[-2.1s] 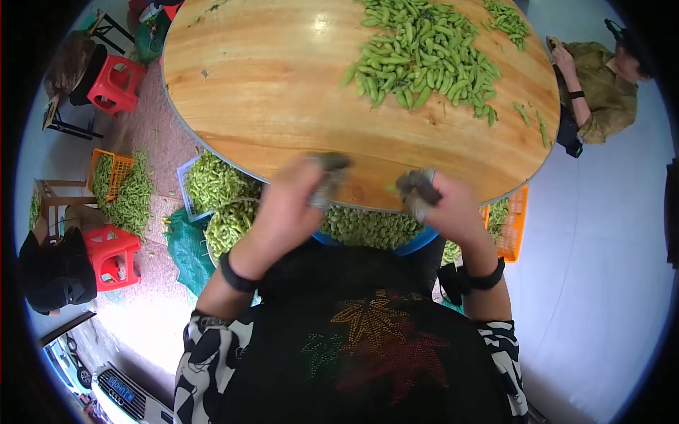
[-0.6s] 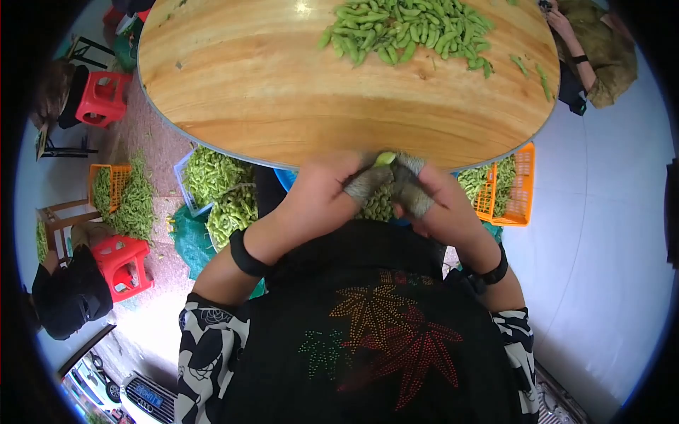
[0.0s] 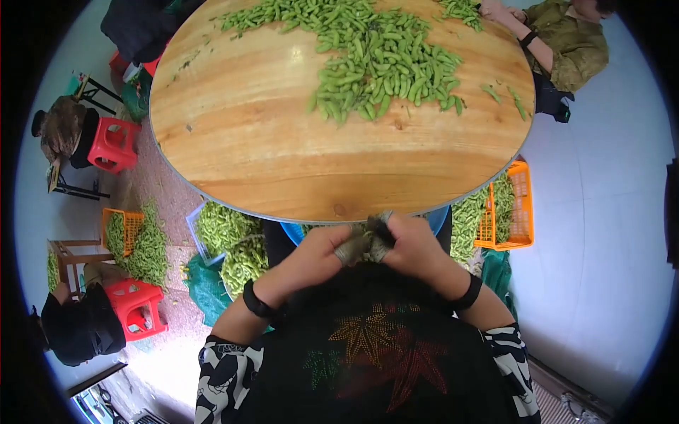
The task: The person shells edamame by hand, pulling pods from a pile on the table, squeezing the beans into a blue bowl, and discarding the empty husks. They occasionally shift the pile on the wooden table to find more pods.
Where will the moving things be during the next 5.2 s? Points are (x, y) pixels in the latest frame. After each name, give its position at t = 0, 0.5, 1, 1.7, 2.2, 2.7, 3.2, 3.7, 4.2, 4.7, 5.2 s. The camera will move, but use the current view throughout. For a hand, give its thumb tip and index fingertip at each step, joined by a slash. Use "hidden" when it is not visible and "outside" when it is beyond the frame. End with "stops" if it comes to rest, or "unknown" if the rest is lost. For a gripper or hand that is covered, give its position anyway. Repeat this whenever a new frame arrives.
green edamame pod: (367, 234) (362, 213) (361, 205) (337, 211) hidden hidden hidden hidden hidden hidden hidden
green edamame pod: hidden hidden hidden hidden hidden (361, 179) (363, 190) (363, 202) (367, 209) (369, 223) (377, 240)
left hand: (359, 246)/(364, 245) (356, 232)/(358, 225) (355, 208)/(359, 216) (322, 204)/(317, 209) (219, 202)/(205, 193) (361, 197)/(367, 193) (360, 211)/(362, 200) (360, 221)/(358, 208) (355, 228)/(354, 216) (362, 241)/(360, 239) (372, 239)/(378, 253)
right hand: (372, 245)/(382, 231) (375, 223)/(371, 211) (369, 217)/(364, 205) (382, 222)/(383, 201) (381, 111)/(397, 104) (383, 192)/(379, 177) (385, 220)/(371, 189) (377, 214)/(361, 198) (378, 228)/(363, 212) (386, 240)/(375, 229) (386, 237)/(379, 235)

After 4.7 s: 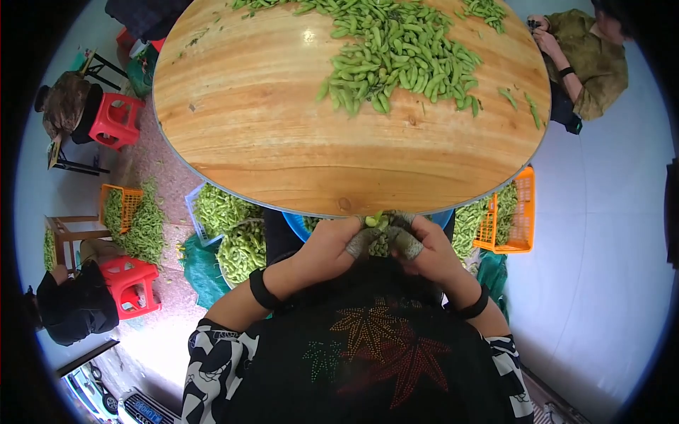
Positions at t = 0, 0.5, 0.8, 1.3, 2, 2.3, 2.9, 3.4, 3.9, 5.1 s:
green edamame pod: (375, 222) (382, 241) (384, 249) (368, 235) (224, 206) hidden hidden hidden hidden hidden
green edamame pod: hidden hidden hidden hidden hidden hidden (344, 179) (364, 202) (365, 208) (361, 221)
left hand: (366, 240)/(364, 237) (378, 239)/(382, 254) (387, 261)/(383, 266) (355, 246)/(374, 231) (221, 219)/(215, 196) (189, 207)/(175, 194) (346, 199)/(355, 195) (357, 224)/(354, 218) (354, 216)/(358, 210) (347, 237)/(356, 225)
right hand: (391, 241)/(380, 228) (392, 239)/(384, 235) (390, 255)/(383, 251) (398, 244)/(406, 231) (369, 70)/(382, 63) (374, 122)/(383, 111) (378, 218)/(377, 190) (380, 228)/(369, 203) (379, 225)/(364, 205) (376, 245)/(382, 229)

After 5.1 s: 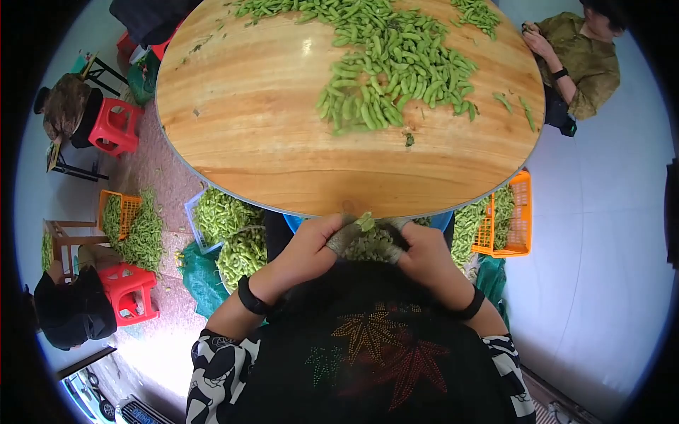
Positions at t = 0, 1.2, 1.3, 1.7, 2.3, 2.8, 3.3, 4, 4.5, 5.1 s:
green edamame pod: (365, 222) (325, 220) (290, 222) hidden hidden hidden hidden hidden hidden hidden
green edamame pod: hidden hidden hidden hidden hidden (378, 183) (380, 197) (384, 217) (374, 240) (372, 244)
left hand: (352, 237)/(360, 226) (312, 224)/(316, 230) (278, 221)/(283, 226) (239, 185)/(233, 179) (355, 128)/(364, 117) (374, 197)/(377, 190) (370, 211)/(372, 199) (379, 234)/(378, 239) (359, 260)/(367, 258) (370, 259)/(374, 254)
right hand: (380, 245)/(386, 230) (396, 229)/(402, 213) (399, 215)/(405, 202) (431, 178)/(437, 171) (474, 220)/(482, 200) (397, 219)/(385, 190) (393, 220)/(381, 197) (401, 238)/(383, 214) (380, 254)/(382, 233) (380, 245)/(382, 239)

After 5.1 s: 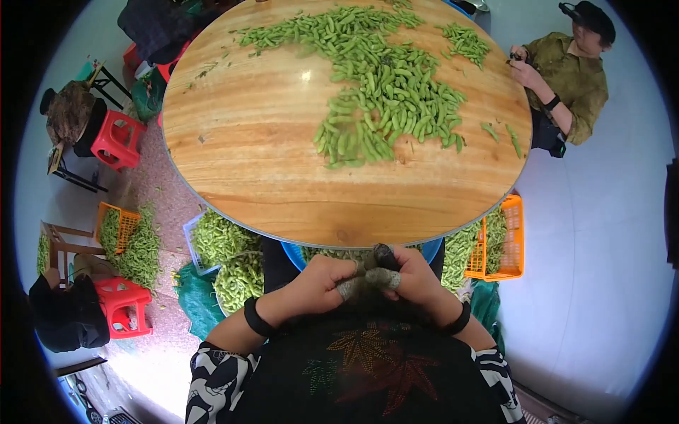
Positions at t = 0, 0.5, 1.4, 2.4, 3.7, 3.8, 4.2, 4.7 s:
green edamame pod: (363, 269) (276, 226) hidden hidden hidden hidden hidden hidden
green edamame pod: hidden hidden (348, 218) (363, 249) (372, 275) (367, 262) (227, 232) hidden
left hand: (361, 282)/(364, 279) (265, 241)/(270, 242) (349, 230)/(351, 227) (360, 260)/(352, 255) (367, 279)/(370, 279) (360, 270)/(362, 267) (228, 246)/(223, 249) (306, 215)/(304, 208)
right hand: (370, 270)/(372, 265) (382, 257)/(380, 241) (373, 240)/(372, 218) (377, 263)/(362, 237) (376, 263)/(369, 263) (370, 263)/(372, 254) (348, 187)/(354, 178) (354, 229)/(355, 217)

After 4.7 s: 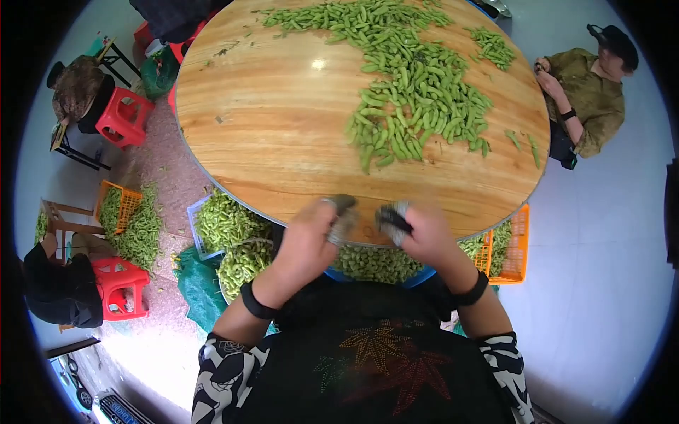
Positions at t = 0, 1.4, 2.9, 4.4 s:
green edamame pod: hidden (387, 240) (390, 210) hidden
left hand: (340, 210)/(338, 202) (375, 250)/(379, 237) (376, 207)/(376, 202) (375, 235)/(383, 235)
right hand: (386, 228)/(387, 215) (401, 264)/(392, 239) (403, 220)/(402, 206) (402, 255)/(395, 225)

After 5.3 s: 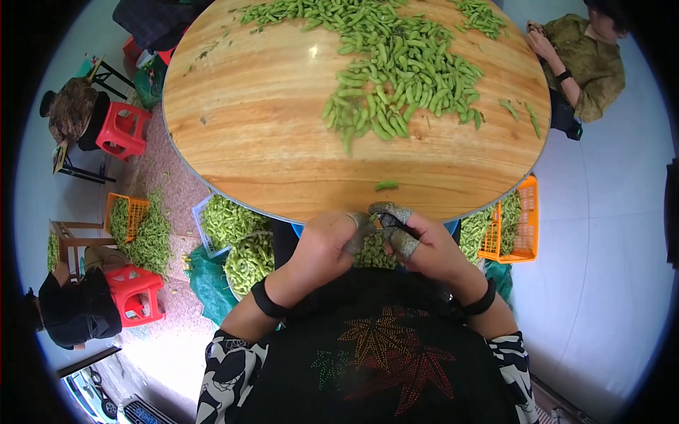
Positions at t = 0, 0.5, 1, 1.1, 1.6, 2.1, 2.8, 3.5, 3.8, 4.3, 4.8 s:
green edamame pod: (373, 218) (375, 228) (375, 222) (375, 223) (313, 229) hidden hidden hidden hidden hidden hidden
green edamame pod: (386, 185) (386, 185) (386, 185) (386, 185) (386, 185) (374, 211) (380, 216) (379, 231) (384, 230) (374, 233) hidden
left hand: (362, 230)/(364, 221) (372, 237)/(367, 231) (371, 230)/(371, 235) (371, 234)/(367, 231) (307, 237)/(309, 238) (339, 214)/(338, 202) (369, 231)/(374, 219) (374, 241)/(375, 230) (376, 241)/(379, 237) (352, 243)/(366, 227) (355, 241)/(366, 226)
right hand: (388, 236)/(374, 210) (391, 243)/(376, 227) (396, 247)/(382, 231) (397, 238)/(398, 215) (384, 259)/(385, 242) (391, 220)/(390, 207) (399, 235)/(384, 207) (395, 253)/(379, 236) (398, 248)/(386, 227) (391, 252)/(396, 240) (349, 154)/(363, 145)

